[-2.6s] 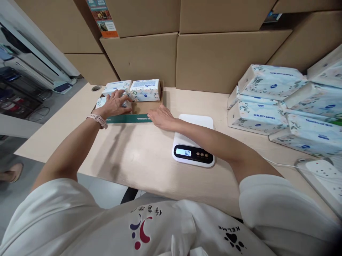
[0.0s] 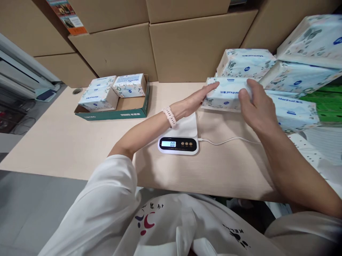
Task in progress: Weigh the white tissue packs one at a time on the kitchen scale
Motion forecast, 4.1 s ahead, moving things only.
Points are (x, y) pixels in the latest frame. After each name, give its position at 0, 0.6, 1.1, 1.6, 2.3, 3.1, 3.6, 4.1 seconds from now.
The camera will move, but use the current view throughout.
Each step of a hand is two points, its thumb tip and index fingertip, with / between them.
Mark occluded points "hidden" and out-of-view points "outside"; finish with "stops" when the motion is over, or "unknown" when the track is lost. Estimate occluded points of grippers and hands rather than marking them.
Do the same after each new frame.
white floral tissue pack: (229, 95) (180, 114) (181, 113) (181, 113) (181, 113) (181, 113) (181, 113) (159, 89)
left hand: (218, 79)/(228, 82) (162, 108)/(171, 106) (146, 116)/(152, 106) (146, 116)/(154, 105) (146, 116)/(156, 107) (146, 117)/(156, 107) (148, 115)/(156, 106) (135, 102)/(133, 76)
right hand: (240, 92)/(247, 80) (194, 125)/(193, 107) (218, 134)/(224, 109) (219, 135)/(221, 109) (218, 134)/(219, 110) (216, 134)/(218, 109) (216, 124)/(217, 105) (171, 108)/(183, 74)

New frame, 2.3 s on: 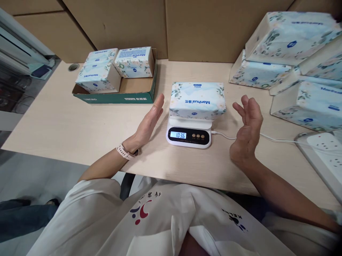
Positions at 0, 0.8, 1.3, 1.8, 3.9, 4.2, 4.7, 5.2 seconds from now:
white floral tissue pack: (197, 100) (197, 100) (197, 100) (177, 65) (128, 81) stops
white floral tissue pack: (310, 106) (310, 106) (310, 106) (310, 106) (285, 79) (211, 93) (195, 100) (195, 100)
left hand: (156, 102)/(165, 91) (156, 103)/(166, 91) (157, 101)/(165, 90) (145, 83)/(141, 44) unknown
right hand: (241, 129)/(248, 99) (239, 129)/(248, 98) (240, 116)/(242, 92) (190, 93)/(211, 44) (308, 93)/(321, 69) (237, 114)/(234, 86) (244, 115)/(244, 94) (243, 121)/(240, 98)

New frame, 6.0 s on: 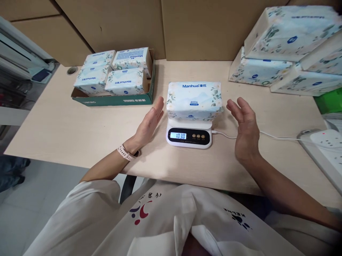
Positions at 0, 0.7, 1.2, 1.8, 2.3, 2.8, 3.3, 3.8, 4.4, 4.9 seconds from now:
white floral tissue pack: (194, 100) (194, 100) (194, 100) (191, 101) (101, 43) (122, 47) (127, 40) stops
white floral tissue pack: (291, 33) (291, 33) (291, 33) (291, 33) (291, 33) (291, 33) (291, 33) (284, 32) (212, 78) (192, 102)
left hand: (154, 104)/(166, 94) (155, 106)/(166, 94) (157, 106)/(167, 94) (168, 107)/(176, 85) (67, 39)/(72, 14) (103, 30)/(108, 35) outside (257, 7)/(265, 18) (182, 98)/(192, 76) (150, 104)/(156, 84)
right hand: (244, 119)/(239, 98) (232, 123)/(226, 100) (229, 122)/(224, 100) (210, 111)/(206, 92) (123, 65)/(129, 29) (118, 37)/(129, 25) (326, 22)/outside (331, 22)/(298, 9) (237, 102)/(234, 71) (248, 118)/(247, 90)

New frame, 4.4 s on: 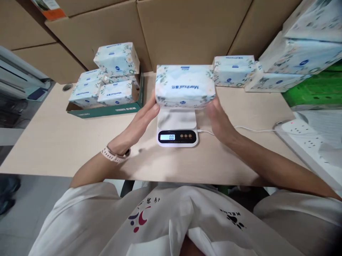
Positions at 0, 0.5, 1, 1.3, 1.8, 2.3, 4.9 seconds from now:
white floral tissue pack: (185, 86) (176, 106) (176, 106) (176, 106) (176, 106) (176, 106) (57, 73)
left hand: (161, 104)/(169, 86) (138, 111)/(143, 94) (131, 114)/(141, 98) (125, 109)/(136, 94) (125, 110)/(141, 99) (124, 118)/(133, 102) (37, 60)/(45, 61)
right hand: (208, 103)/(205, 79) (220, 116)/(218, 93) (225, 119)/(223, 94) (216, 119)/(222, 92) (217, 116)/(219, 94) (214, 140)/(212, 112) (36, 64)/(59, 62)

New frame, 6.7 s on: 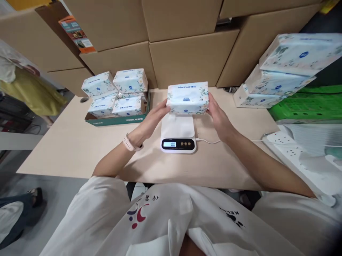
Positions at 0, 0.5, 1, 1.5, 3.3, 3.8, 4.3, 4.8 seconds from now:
white floral tissue pack: (188, 99) (124, 96) stops
white floral tissue pack: (299, 54) (299, 54) (299, 54) (299, 54) hidden hidden (180, 118) (181, 117)
left hand: (172, 105)/(178, 97) (147, 121)/(152, 111) (143, 121)/(156, 114) (145, 122)/(156, 115) unknown

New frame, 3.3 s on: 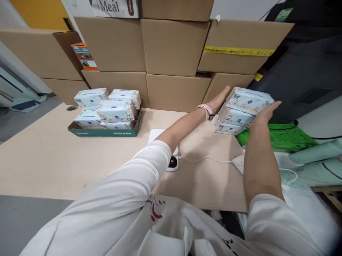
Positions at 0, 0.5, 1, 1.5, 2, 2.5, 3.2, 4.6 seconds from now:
white floral tissue pack: hidden hidden (166, 137) (167, 136) (167, 136) (167, 136) (153, 123) (106, 97)

